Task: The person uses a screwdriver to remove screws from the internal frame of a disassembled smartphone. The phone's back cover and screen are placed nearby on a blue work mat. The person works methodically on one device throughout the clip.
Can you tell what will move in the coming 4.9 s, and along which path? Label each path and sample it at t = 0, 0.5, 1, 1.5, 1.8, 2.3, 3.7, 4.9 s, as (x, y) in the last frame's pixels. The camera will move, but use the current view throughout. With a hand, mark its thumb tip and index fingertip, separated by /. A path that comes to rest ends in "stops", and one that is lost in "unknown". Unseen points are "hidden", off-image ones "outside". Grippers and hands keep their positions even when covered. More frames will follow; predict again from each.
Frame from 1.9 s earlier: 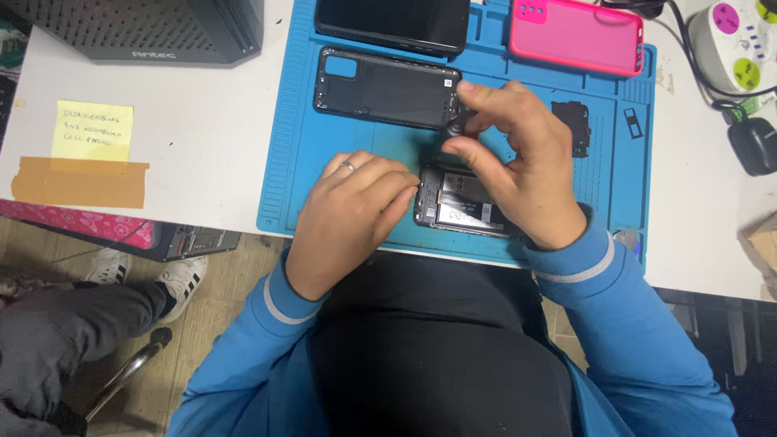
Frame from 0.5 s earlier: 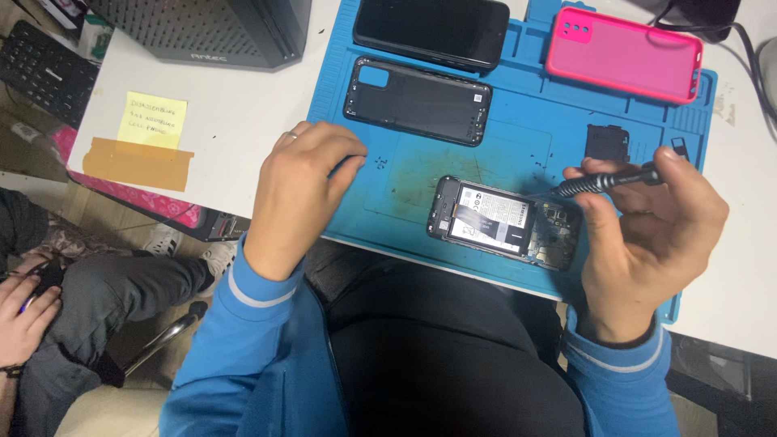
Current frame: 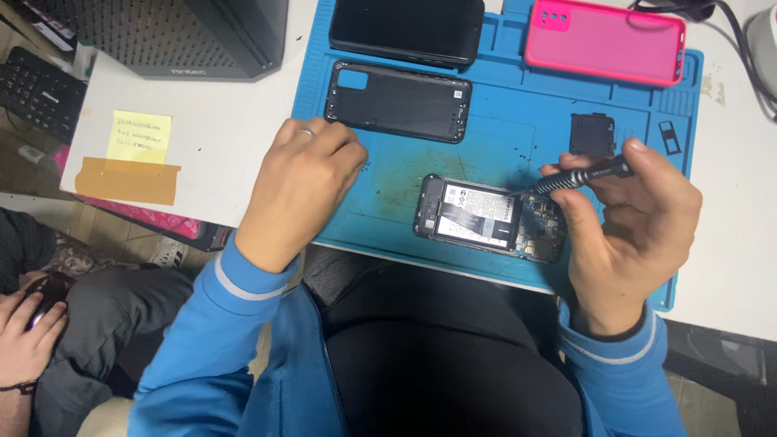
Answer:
black precision screwdriver: (575, 178) (574, 180) (574, 183) (574, 185) (575, 184) (569, 177) (473, 131) (463, 134)
left hand: (355, 150)/(351, 164) (369, 153)/(372, 156) (444, 175)/(437, 177) (452, 178)/(442, 179) (450, 177)/(443, 181) (433, 196)/(434, 180) (420, 226)/(420, 209) (419, 223)/(423, 210)
right hand: (563, 187)/(632, 155) (563, 188)/(635, 155) (560, 196)/(629, 160) (557, 196)/(632, 161) (560, 194)/(631, 160) (555, 191)/(624, 153) (465, 144)/(501, 89) (453, 148)/(467, 99)

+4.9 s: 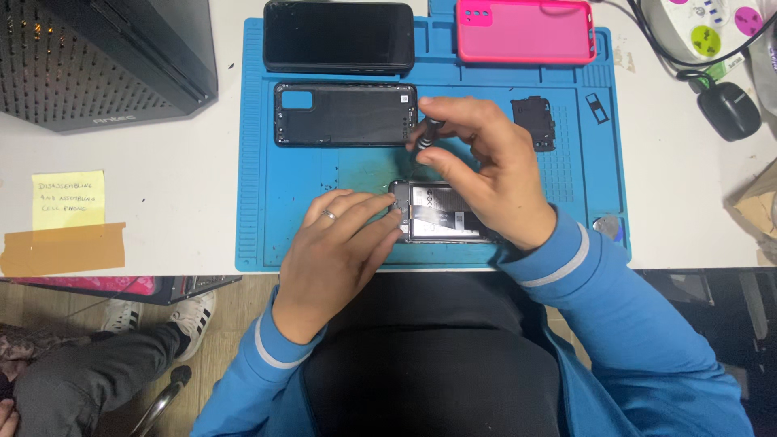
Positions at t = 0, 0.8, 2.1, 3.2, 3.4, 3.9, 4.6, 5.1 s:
black precision screwdriver: (426, 138) (418, 137) (418, 143) (420, 143) (418, 143) (416, 146) (441, 129) (517, 135)
left hand: (397, 230)/(399, 217) (397, 230)/(396, 217) (396, 230)/(395, 217) (397, 230)/(396, 217) (396, 230)/(395, 217) (396, 231)/(396, 218) (396, 233)/(397, 220) (302, 198)/(302, 188)
right hand: (419, 154)/(424, 105) (410, 152)/(415, 104) (446, 142)/(419, 112) (450, 141)/(424, 105) (432, 148)/(416, 114) (429, 150)/(416, 111) (442, 140)/(453, 87) (519, 137)/(558, 96)

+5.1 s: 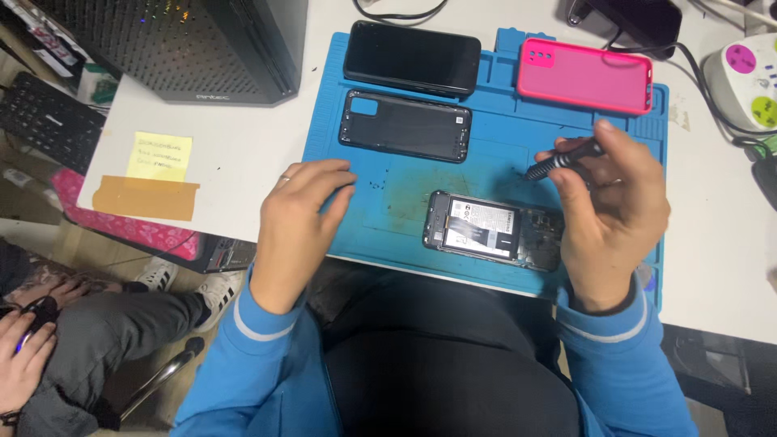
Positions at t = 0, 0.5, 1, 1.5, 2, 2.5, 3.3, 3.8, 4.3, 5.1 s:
left hand: (351, 188)/(353, 179) (369, 185)/(371, 182) (369, 181)/(371, 179) (433, 210)/(432, 211) (434, 214)/(435, 211) (439, 210)/(437, 206) (438, 217)/(438, 208) (435, 206)/(436, 201) (390, 178)/(391, 176) (385, 175)/(386, 171)

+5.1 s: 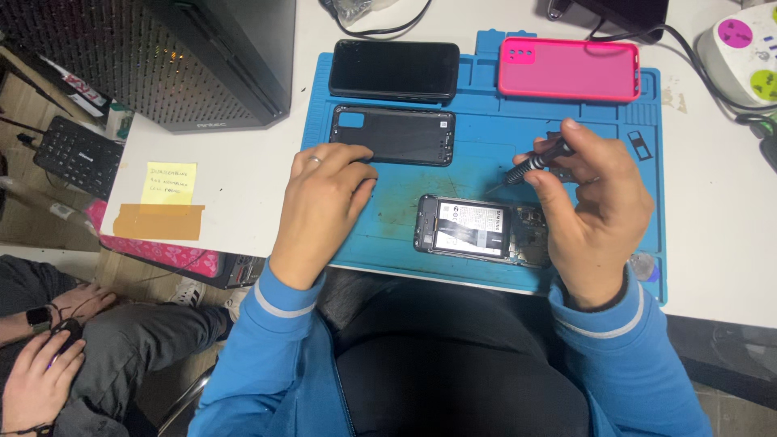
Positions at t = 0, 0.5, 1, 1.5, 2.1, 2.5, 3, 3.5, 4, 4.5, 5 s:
black precision screwdriver: (534, 161) (532, 161) (532, 162) (532, 162) (528, 162) (434, 172) (431, 174) (429, 177) (426, 178) (421, 183) (428, 180)
left hand: (371, 184)/(371, 180) (368, 174)/(366, 183) (417, 211)/(420, 208) (422, 215)/(423, 211) (418, 218)/(416, 206) (428, 258)/(416, 191) (427, 254)/(417, 197) stops
right hand: (534, 165)/(569, 130) (532, 166)/(566, 129) (528, 169)/(562, 129) (527, 170)/(565, 128) (527, 168)/(560, 129) (433, 184)/(439, 142) (431, 187)/(439, 145) (431, 188)/(437, 145) (427, 191)/(433, 147) (428, 189)/(424, 152) (432, 189)/(435, 149)

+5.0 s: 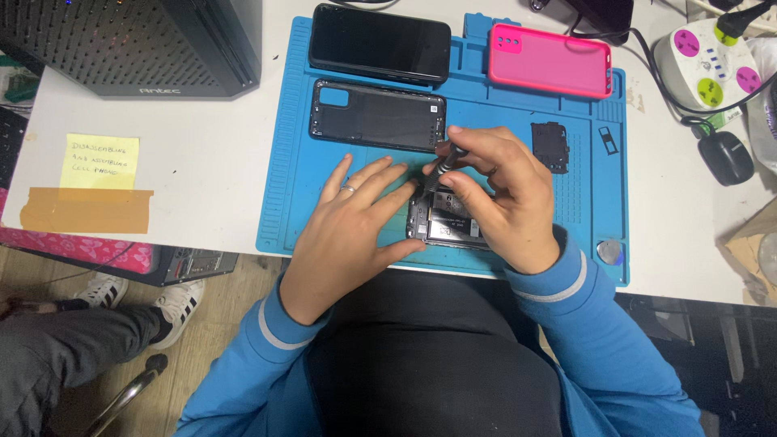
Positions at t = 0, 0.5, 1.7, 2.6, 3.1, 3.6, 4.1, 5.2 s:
black precision screwdriver: (442, 166) (438, 171) (438, 161) (434, 173) (430, 180) (431, 178) (432, 182) (432, 174)
right hand: (446, 177)/(452, 134) (443, 179)/(447, 139) (425, 181)/(437, 132) (467, 170)/(441, 145) (478, 169)/(435, 150) (472, 176)/(436, 146) (479, 176)/(442, 151) (443, 180)/(438, 140)

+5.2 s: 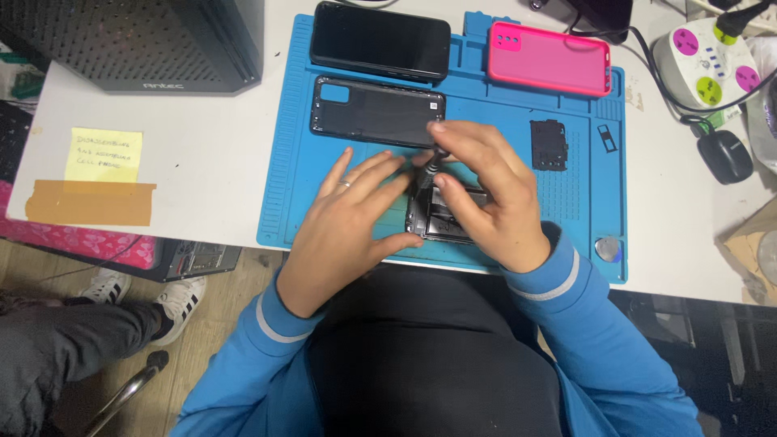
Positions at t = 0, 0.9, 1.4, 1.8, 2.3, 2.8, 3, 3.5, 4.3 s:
black precision screwdriver: (430, 168) (499, 142) (500, 148) (506, 148) (510, 147) stops
left hand: (423, 243)/(411, 177) (347, 178)/(347, 172) (368, 168)/(362, 172) (435, 194)/(429, 198) (436, 194)/(433, 195) (430, 200)/(433, 194) (428, 202)/(433, 195) (427, 199)/(435, 195) (427, 195)/(422, 189)
right hand: (441, 173)/(436, 133) (485, 154)/(511, 104) (482, 161)/(512, 115) (485, 158)/(521, 111) (487, 156)/(523, 112) (488, 155)/(523, 111) (487, 157)/(524, 111) stops

